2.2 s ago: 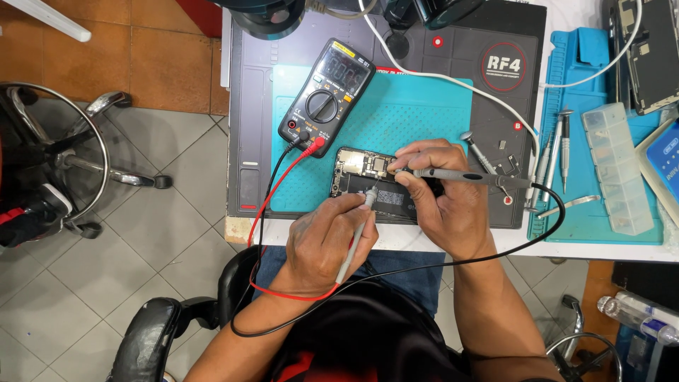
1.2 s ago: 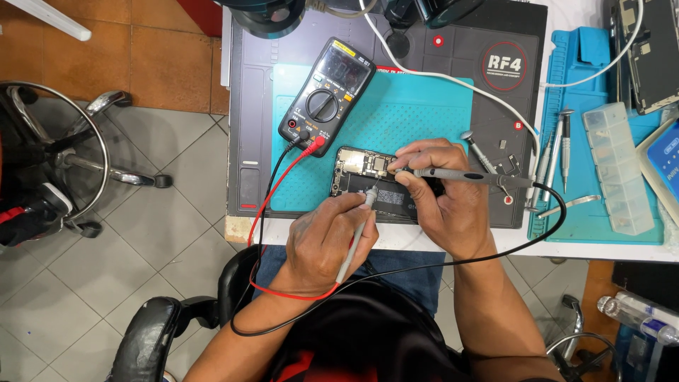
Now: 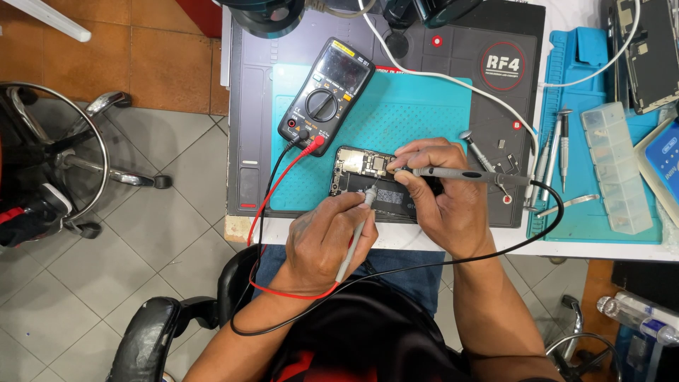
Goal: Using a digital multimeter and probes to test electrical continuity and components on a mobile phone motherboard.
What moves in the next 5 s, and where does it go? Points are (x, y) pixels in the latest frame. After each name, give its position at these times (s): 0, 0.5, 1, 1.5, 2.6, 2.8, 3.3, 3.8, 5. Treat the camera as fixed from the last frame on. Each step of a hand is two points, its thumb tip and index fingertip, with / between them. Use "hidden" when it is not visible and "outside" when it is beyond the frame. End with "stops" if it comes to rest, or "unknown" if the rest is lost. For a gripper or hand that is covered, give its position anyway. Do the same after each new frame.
grey multimeter probe with black lead: (467, 175) (467, 175) (468, 177) (465, 188) (460, 190) stops

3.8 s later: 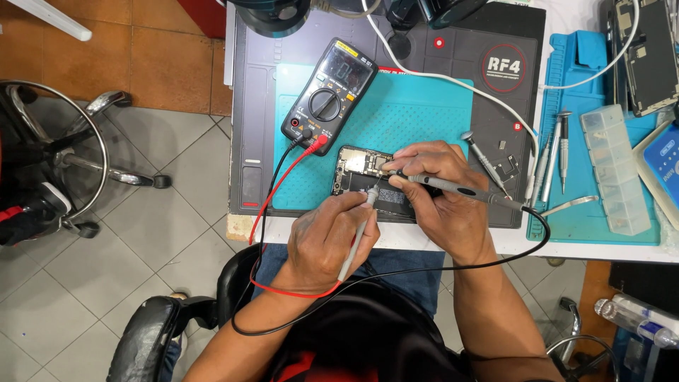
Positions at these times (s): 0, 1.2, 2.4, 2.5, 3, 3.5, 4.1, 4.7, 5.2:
grey multimeter probe with black lead: (462, 191) (462, 194) (460, 199) (460, 199) (459, 199) (460, 200) stops

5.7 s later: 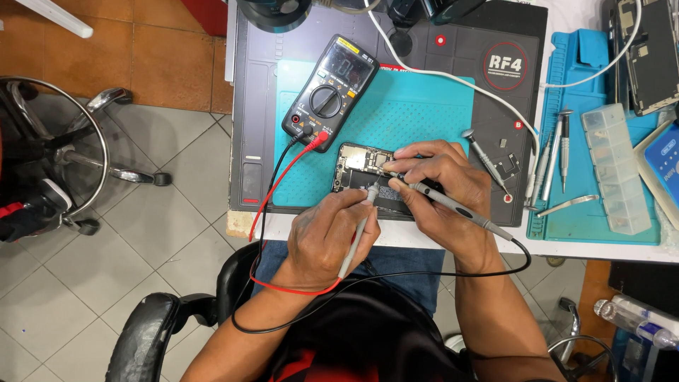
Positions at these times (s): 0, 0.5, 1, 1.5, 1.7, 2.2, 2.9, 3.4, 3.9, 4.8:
grey multimeter probe with black lead: (457, 207) (457, 207) (457, 207) (459, 207) (458, 206) (458, 208) (464, 203) (493, 175) (501, 190) (489, 194)
right hand: (387, 175)/(408, 184) (387, 174)/(407, 183) (387, 174)/(407, 183) (388, 175)/(408, 183) (388, 174)/(409, 183) (388, 174)/(408, 183) (392, 173)/(416, 180) (413, 165)/(437, 164) (412, 172)/(437, 174) (408, 176)/(431, 176)

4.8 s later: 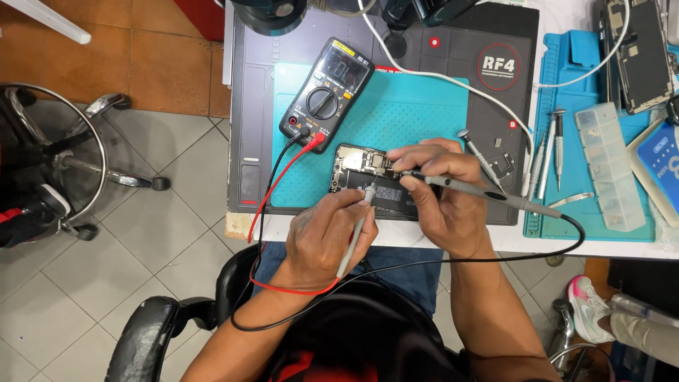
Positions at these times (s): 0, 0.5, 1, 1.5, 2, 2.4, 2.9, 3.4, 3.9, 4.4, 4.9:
grey multimeter probe with black lead: (484, 192) (501, 189) (507, 190) (515, 197) (500, 246) (428, 259) (408, 255) (409, 258) (415, 257) stops
right hand: (404, 175)/(427, 175) (421, 168)/(444, 167) (422, 168)/(446, 170) (439, 174)/(469, 174) (442, 194)/(474, 207) (403, 199)/(419, 222) (401, 192)/(404, 212) (402, 190)/(405, 210) stops

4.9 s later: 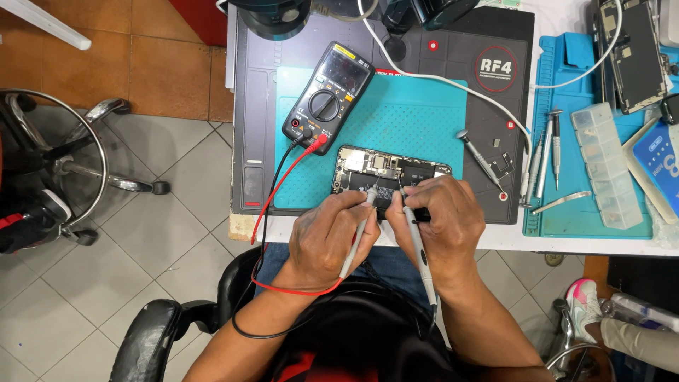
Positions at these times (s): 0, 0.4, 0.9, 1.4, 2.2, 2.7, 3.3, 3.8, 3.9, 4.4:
grey multimeter probe with black lead: (421, 254) (422, 254) (423, 254) (428, 255) (467, 263) (465, 267) stops
right hand: (402, 187)/(406, 205) (402, 187)/(407, 207) (401, 188)/(407, 208) (403, 188)/(410, 209) (465, 228)/(441, 211) (453, 218)/(432, 209) (452, 219)/(432, 210) (450, 218)/(429, 211) stops

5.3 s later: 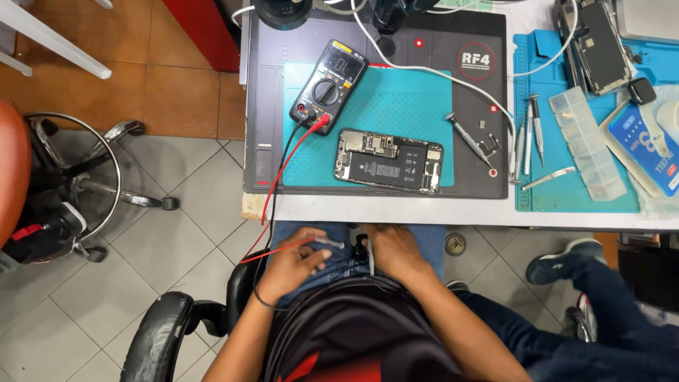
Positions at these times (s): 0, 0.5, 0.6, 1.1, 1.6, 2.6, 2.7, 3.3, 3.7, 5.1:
opened phone with exposed motherboard and battery: (388, 162) (388, 162) (388, 162) (373, 178) (376, 160) (374, 161) (374, 160) (387, 168) (382, 157) (375, 154)
silver precision screwdriver: (537, 129) (537, 129) (537, 129) (537, 129) (537, 129) (559, 120) (572, 135) (416, 195) (498, 191) hidden
left hand: (327, 255)/(325, 240) (250, 294)/(255, 296) (259, 293)/(256, 289) (391, 220)/(368, 178) (435, 199)/(432, 153) (403, 213)/(373, 182) (402, 215)/(369, 184) (402, 219)/(396, 157) (377, 201)/(383, 121) (373, 180)/(363, 180)
right hand: (366, 243)/(365, 227) (399, 241)/(412, 211) (400, 212)/(430, 148) (371, 213)/(413, 155) (416, 206)/(426, 153) (567, 136)/(580, 105) (568, 148)/(570, 125) (419, 210)/(407, 206) (493, 184)/(493, 176) (421, 157)/(433, 173)

